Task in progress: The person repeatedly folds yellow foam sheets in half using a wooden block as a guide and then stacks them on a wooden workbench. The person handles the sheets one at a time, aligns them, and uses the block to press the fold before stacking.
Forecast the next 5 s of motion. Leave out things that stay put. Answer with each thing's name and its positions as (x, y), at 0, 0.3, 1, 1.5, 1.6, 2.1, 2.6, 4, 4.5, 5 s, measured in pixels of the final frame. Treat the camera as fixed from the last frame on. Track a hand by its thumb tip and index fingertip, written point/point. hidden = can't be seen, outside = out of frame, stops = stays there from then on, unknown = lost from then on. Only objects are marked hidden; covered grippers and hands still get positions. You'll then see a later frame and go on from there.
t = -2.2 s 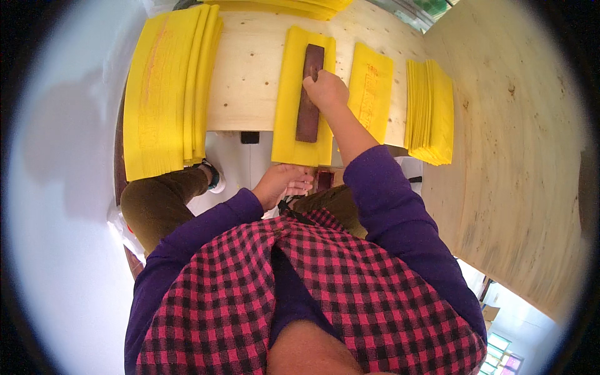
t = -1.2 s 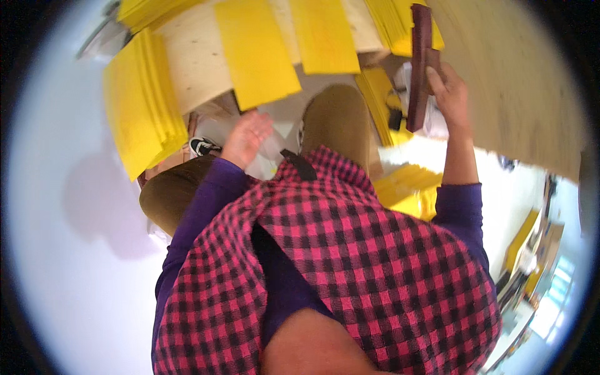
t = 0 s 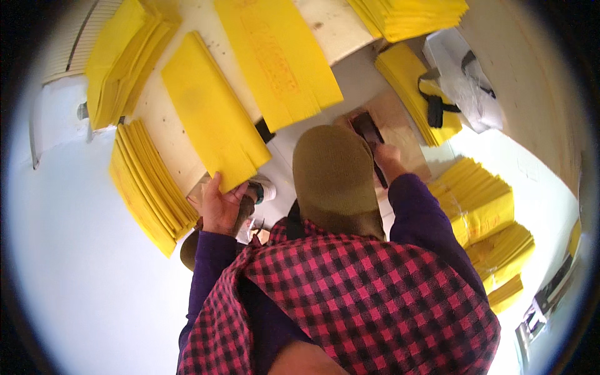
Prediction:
yellow sheet with red stamp: (274, 54) (274, 54) (264, 40) (274, 131) (267, 124) (200, 107) (218, 105) (207, 65) stops
left hand: (216, 174)/(223, 165) (221, 170)/(226, 161) (209, 184)/(206, 175) (234, 97)/(258, 82) (231, 95)/(244, 74) (172, 100)/(177, 86) (195, 121)/(188, 112) unknown
right hand: (378, 151)/(379, 153) (376, 140)/(383, 141) (308, 74)/(307, 69) (326, 188)/(320, 169) (323, 198)/(319, 176) (240, 152)/(247, 139) (268, 126)/(283, 112) outside outside outside

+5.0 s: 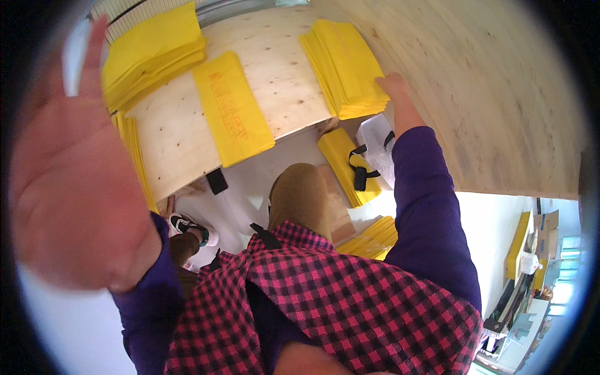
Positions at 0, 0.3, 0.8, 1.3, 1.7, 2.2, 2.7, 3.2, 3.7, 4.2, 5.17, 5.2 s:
yellow sheet with pale stripe: (352, 62) (352, 62) (354, 57) (327, 83) (287, 89) stops
plain yellow sheet: hidden hidden hidden hidden (354, 64) (354, 64) (350, 63) (333, 109) (307, 130) (214, 134) (191, 155) (190, 155)
right hand: (375, 77)/(386, 80) (375, 77)/(382, 83) (377, 72)/(377, 76) (350, 99)/(346, 98) (311, 112)/(311, 113) (388, 91)/(392, 93) (375, 81)/(375, 85) (345, 153)/(338, 150) (319, 199)/(315, 194) (263, 187)/(261, 180) (229, 183)/(227, 189) (228, 183)/(227, 189)

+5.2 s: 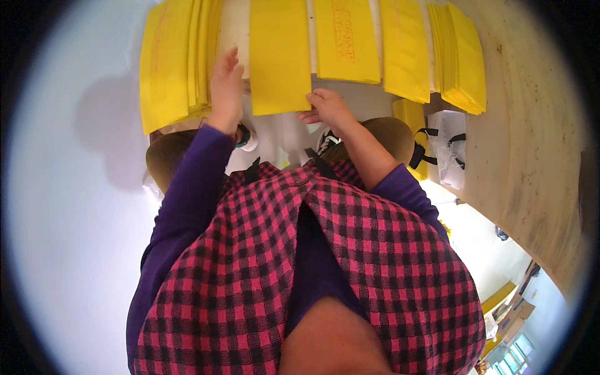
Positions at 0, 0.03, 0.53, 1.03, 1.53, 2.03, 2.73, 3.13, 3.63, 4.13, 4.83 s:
plain yellow sheet: (280, 50) (280, 50) (278, 44) (279, 37) stops
plain yellow sheet: (467, 54) (467, 54) (467, 54) (467, 54) (467, 54) (472, 62) (442, 104) (445, 102) (437, 56) (454, 49) (454, 49)
left hand: (240, 65)/(234, 48) (240, 74)/(234, 57) (256, 100)/(258, 97) (240, 106)/(242, 99) (236, 117)/(234, 104) (310, 83)/(313, 71) (411, 100)/(415, 92) (406, 108)/(413, 82) (400, 71)/(397, 45) (383, 56)/(371, 33) (389, 67)/(383, 47)
right hand: (308, 95)/(302, 101) (308, 95)/(302, 100) (304, 93)/(300, 99) (481, 94)/(481, 94) (478, 81)/(479, 86) (477, 88)/(473, 88) (425, 138)/(416, 132) (442, 114)/(441, 99) (441, 56)/(440, 42) (472, 77)/(482, 78) (477, 77)/(480, 80)

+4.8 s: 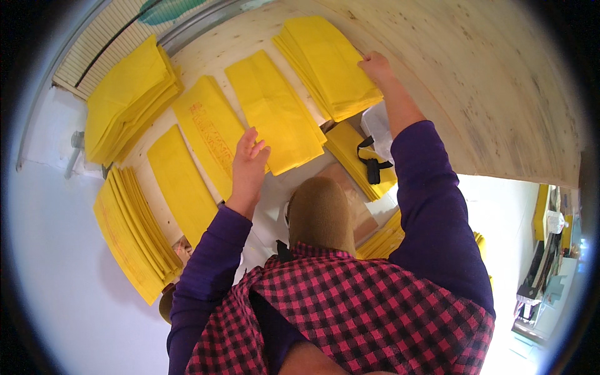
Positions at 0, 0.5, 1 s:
plain yellow sheet: (333, 59) (330, 103) (312, 146)
left hand: (267, 148)/(254, 131) (293, 131)/(297, 125) (280, 115)/(281, 99)
right hand: (358, 63)/(363, 61) (356, 117)/(353, 115) (348, 161)/(346, 155)

